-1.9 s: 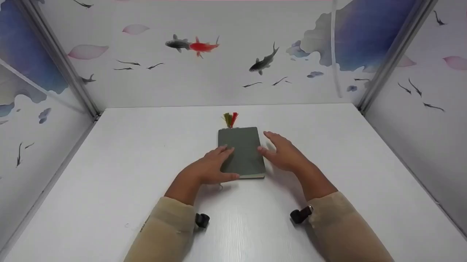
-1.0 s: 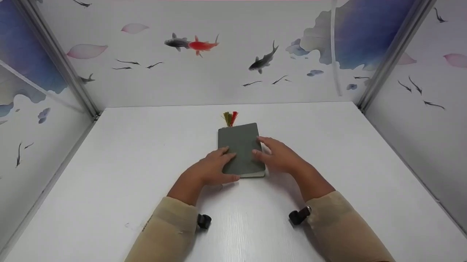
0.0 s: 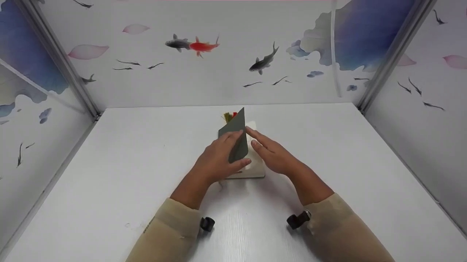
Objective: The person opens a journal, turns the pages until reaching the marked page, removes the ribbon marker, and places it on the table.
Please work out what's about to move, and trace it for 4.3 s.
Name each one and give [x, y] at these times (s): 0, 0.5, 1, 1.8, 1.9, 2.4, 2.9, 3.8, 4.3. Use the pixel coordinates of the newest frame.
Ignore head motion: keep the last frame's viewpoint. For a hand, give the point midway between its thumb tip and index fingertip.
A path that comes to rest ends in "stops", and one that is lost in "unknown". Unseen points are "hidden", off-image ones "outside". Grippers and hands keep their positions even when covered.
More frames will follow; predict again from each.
gray-green hardcover journal: [239, 148] [240, 150] [238, 151] [223, 151] [223, 151] [221, 152] stops
left hand: [251, 146] [240, 136] [228, 131] [201, 137] [201, 138] [206, 145] [213, 155] [213, 156] [213, 158]
right hand: [251, 136] [249, 143] [250, 159] unknown

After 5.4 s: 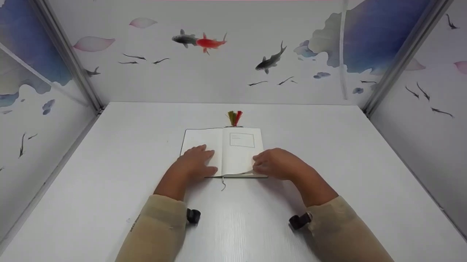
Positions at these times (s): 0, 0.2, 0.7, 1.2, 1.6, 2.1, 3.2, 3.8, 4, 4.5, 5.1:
left hand: [218, 160] [219, 160] [224, 160] [229, 158] [229, 158] [230, 155] [226, 138] [227, 139] [226, 139] [221, 142] [221, 146]
right hand: [258, 169] [259, 167] [259, 167] [253, 158] [251, 154] [253, 147] [255, 159] [256, 163] unknown

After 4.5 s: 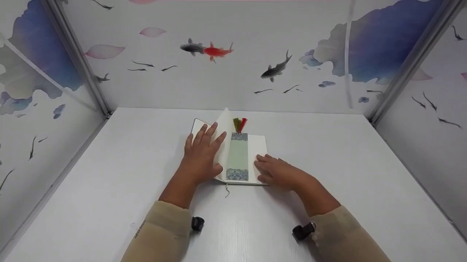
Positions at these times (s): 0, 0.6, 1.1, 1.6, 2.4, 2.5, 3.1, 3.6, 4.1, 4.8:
pale green bookmark with red tassel: [238, 156] [238, 156] [238, 156] [238, 156] [238, 156] [235, 155] [239, 156] [251, 157] [258, 159] [261, 157]
left hand: [226, 148] [225, 153] [225, 160] [223, 165] [224, 166] unknown

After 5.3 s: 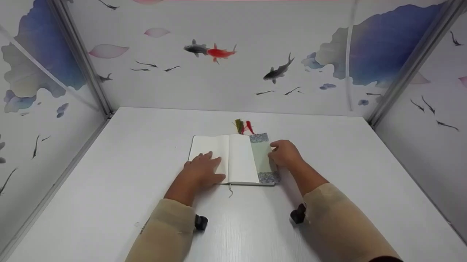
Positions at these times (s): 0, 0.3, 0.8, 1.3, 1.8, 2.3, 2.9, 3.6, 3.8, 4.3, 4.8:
pale green bookmark with red tassel: [264, 157] [265, 157] [274, 154] [287, 156] [292, 159] stops
right hand: [273, 151] [275, 151] [285, 146] [298, 147] [303, 150] [286, 143] [266, 144] [257, 167] [257, 169] [257, 175] [257, 173]

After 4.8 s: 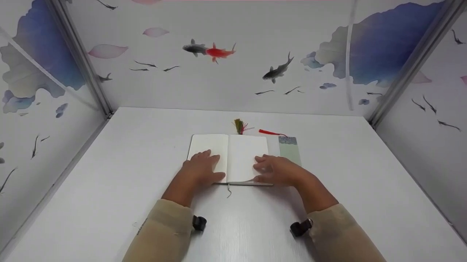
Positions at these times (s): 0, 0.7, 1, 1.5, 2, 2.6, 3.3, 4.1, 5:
right hand: [256, 174] [258, 167] [259, 164] [257, 157] [256, 154] [258, 150] [257, 163] [257, 170] [257, 173]

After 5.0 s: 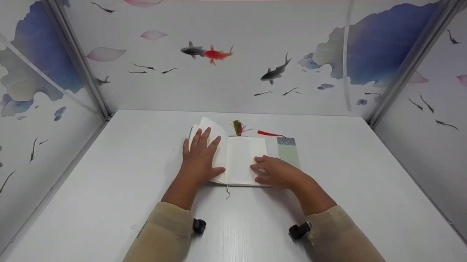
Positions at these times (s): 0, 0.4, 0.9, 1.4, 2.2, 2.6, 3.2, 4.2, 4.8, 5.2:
left hand: [226, 153] [225, 162] [225, 166] [225, 166] [225, 167] [230, 168] [230, 169] [231, 162] [231, 153] [235, 158]
right hand: [256, 174] [258, 177] [259, 177] [259, 180] [260, 177] [261, 169] [259, 160] [258, 156] [258, 160] [257, 169]

